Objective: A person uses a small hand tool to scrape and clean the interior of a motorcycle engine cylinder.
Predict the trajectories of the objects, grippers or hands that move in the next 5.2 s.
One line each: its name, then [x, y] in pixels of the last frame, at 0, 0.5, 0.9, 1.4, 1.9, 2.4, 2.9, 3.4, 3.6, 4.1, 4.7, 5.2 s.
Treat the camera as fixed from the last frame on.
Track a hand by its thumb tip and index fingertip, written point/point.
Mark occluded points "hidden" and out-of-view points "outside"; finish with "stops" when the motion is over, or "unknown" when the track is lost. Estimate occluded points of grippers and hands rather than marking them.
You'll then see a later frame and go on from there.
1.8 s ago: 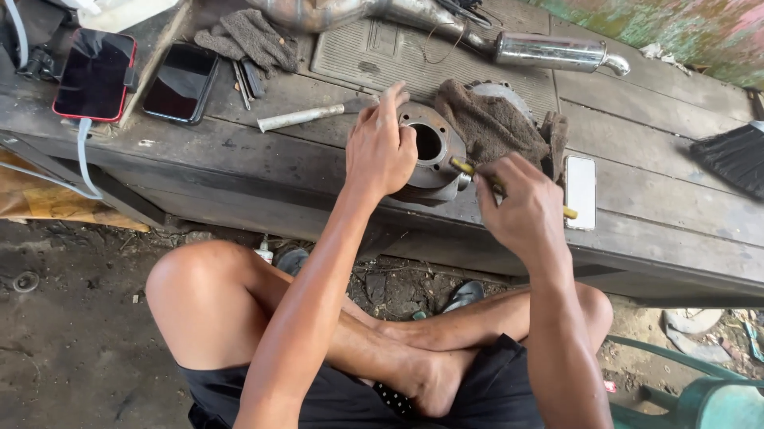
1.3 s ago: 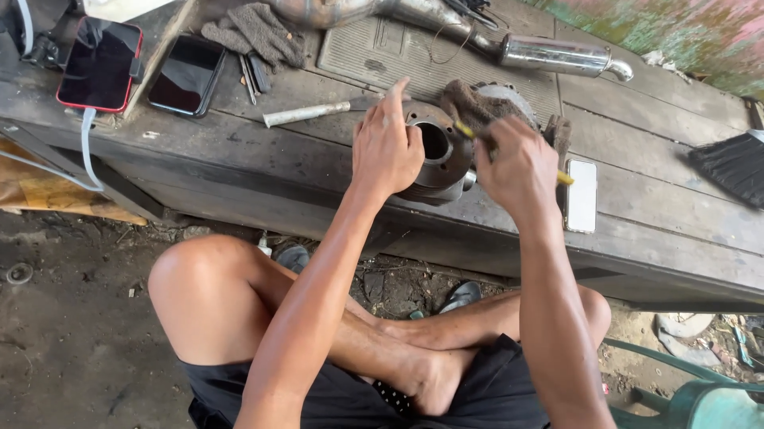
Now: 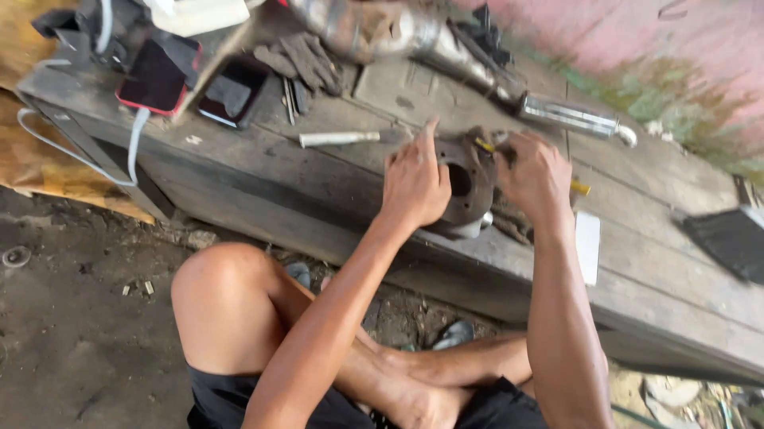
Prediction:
small yellow wire brush: [529, 166] [522, 156] [485, 153] [503, 158] [518, 166] [524, 171] [521, 173] [511, 151] [515, 147] [509, 151] [540, 189] [501, 258]
left hand: [440, 165]/[435, 121] [405, 154]/[398, 116] [403, 143]/[390, 117] [405, 143]/[393, 122] [413, 159]/[412, 127] [422, 157]/[417, 128] [418, 160]/[413, 128] [401, 161]/[396, 133] [397, 161]/[396, 137] [394, 153]/[387, 134] [429, 169]/[427, 142] [447, 187]/[445, 156]
right hand: [497, 157]/[506, 152] [489, 151]/[488, 147] [452, 162]/[455, 158] [473, 152]/[474, 150] [490, 157]/[488, 155] [502, 159]/[499, 157] [495, 164]/[491, 161] [474, 150]/[478, 146] [472, 146]/[476, 141] [468, 149]/[476, 141] [535, 187]/[532, 175] [510, 252]/[504, 244]

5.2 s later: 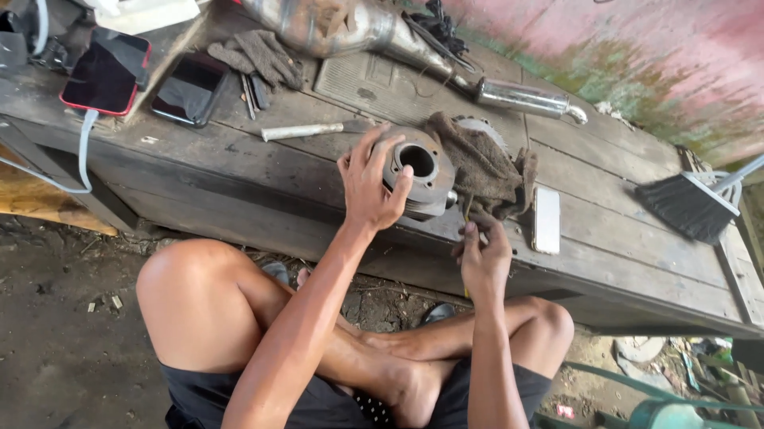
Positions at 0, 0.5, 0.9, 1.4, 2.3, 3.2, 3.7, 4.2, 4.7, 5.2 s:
small yellow wire brush: [468, 232] [468, 236] [478, 214] [477, 212] [483, 222] [454, 227] [460, 237] [443, 236] [430, 244] [427, 249]
left hand: [410, 166]/[406, 137] [404, 171]/[405, 145] [401, 168]/[404, 141] [400, 162]/[405, 127] [398, 160]/[405, 124] [410, 161]/[412, 145] [418, 163]/[416, 166] stops
right hand: [476, 226]/[470, 219] [469, 235]/[468, 226] [459, 213]/[455, 212] [457, 218]/[454, 216] [486, 218]/[483, 210] [457, 225]/[457, 221] [466, 227]/[468, 227] [446, 231]/[454, 228] [443, 234]/[443, 234] [438, 236]/[440, 241]

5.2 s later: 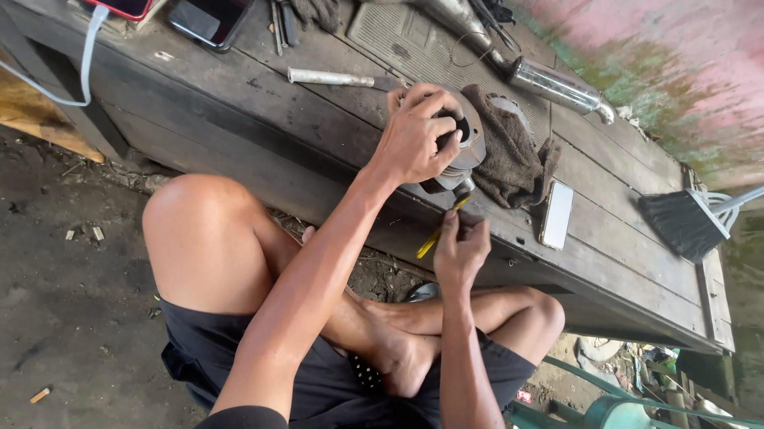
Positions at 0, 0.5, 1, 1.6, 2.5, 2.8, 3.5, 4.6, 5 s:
small yellow wire brush: [444, 225] [446, 226] [422, 238] [456, 235] [430, 237] [458, 218] [433, 235] [424, 237] [456, 225]
right hand: [458, 213]/[458, 218] [453, 215]/[455, 223] [431, 229]/[431, 230] [468, 225]/[469, 227] [439, 227]/[438, 226] [473, 212]/[475, 216] [439, 225]/[438, 225] [429, 228]/[430, 235] [465, 214]/[468, 218]

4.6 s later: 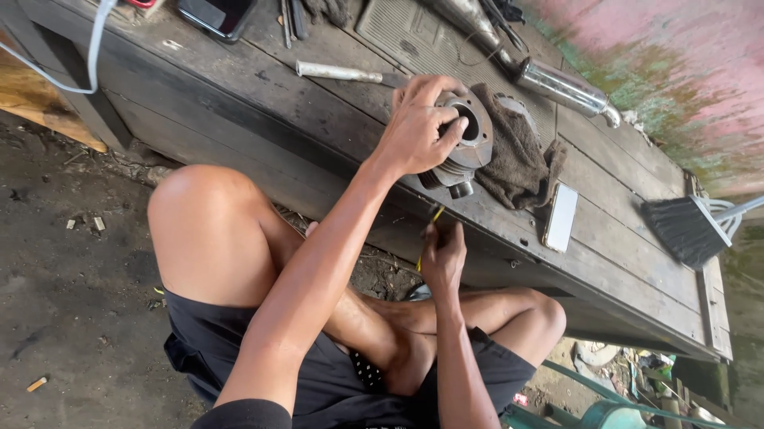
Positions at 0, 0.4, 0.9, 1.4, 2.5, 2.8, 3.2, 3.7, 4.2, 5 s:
small yellow wire brush: [427, 236] [461, 224] [475, 217] [477, 219] [478, 220] [421, 245] [463, 222] [482, 220] [485, 219] [429, 236]
right hand: [433, 226]/[433, 234] [470, 214]/[473, 217] [480, 215]/[485, 220] [486, 216]/[487, 219] [491, 213]/[494, 213] [426, 236]/[427, 241] [473, 210]/[475, 215] [498, 211]/[501, 214] [501, 213]/[504, 218] [434, 231]/[435, 236]

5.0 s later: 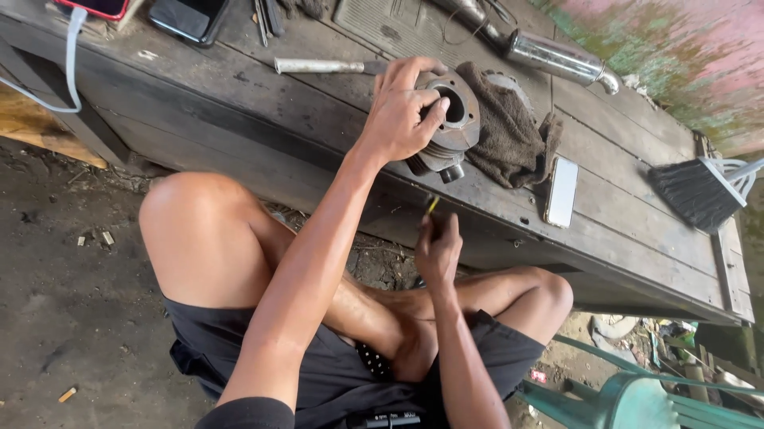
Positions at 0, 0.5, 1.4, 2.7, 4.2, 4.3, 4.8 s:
small yellow wire brush: [424, 224] [427, 220] [460, 208] [407, 228] [467, 205] [417, 217] [428, 211]
left hand: [451, 103]/[443, 101] [447, 99]/[439, 105] [459, 122]/[437, 116] [465, 117]/[438, 114] [459, 108]/[438, 108] stops
right hand: [428, 218]/[429, 223] [433, 209]/[438, 215] [467, 204]/[471, 206] [407, 223]/[412, 230] [459, 201]/[465, 204] [416, 208]/[420, 213] [430, 203]/[430, 211]

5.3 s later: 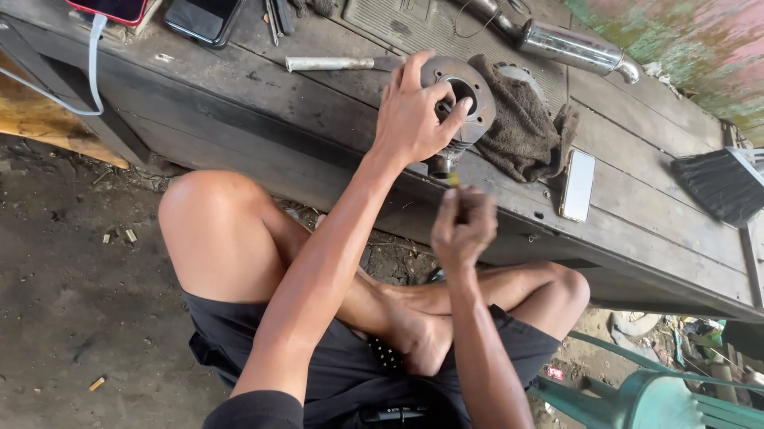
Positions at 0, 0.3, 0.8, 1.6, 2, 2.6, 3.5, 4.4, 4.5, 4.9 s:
small yellow wire brush: [456, 200] [450, 214] [433, 217] [464, 195] [472, 203] [461, 200] [410, 225] [457, 196] [429, 209] [469, 183]
right hand: [453, 193]/[457, 198] [445, 208]/[451, 216] [430, 211]/[435, 225] [460, 189]/[464, 195] [460, 198]/[466, 200] [455, 198]/[462, 200] [409, 219]/[412, 225] [449, 192]/[453, 195] [428, 205]/[432, 212] [465, 182]/[469, 182]

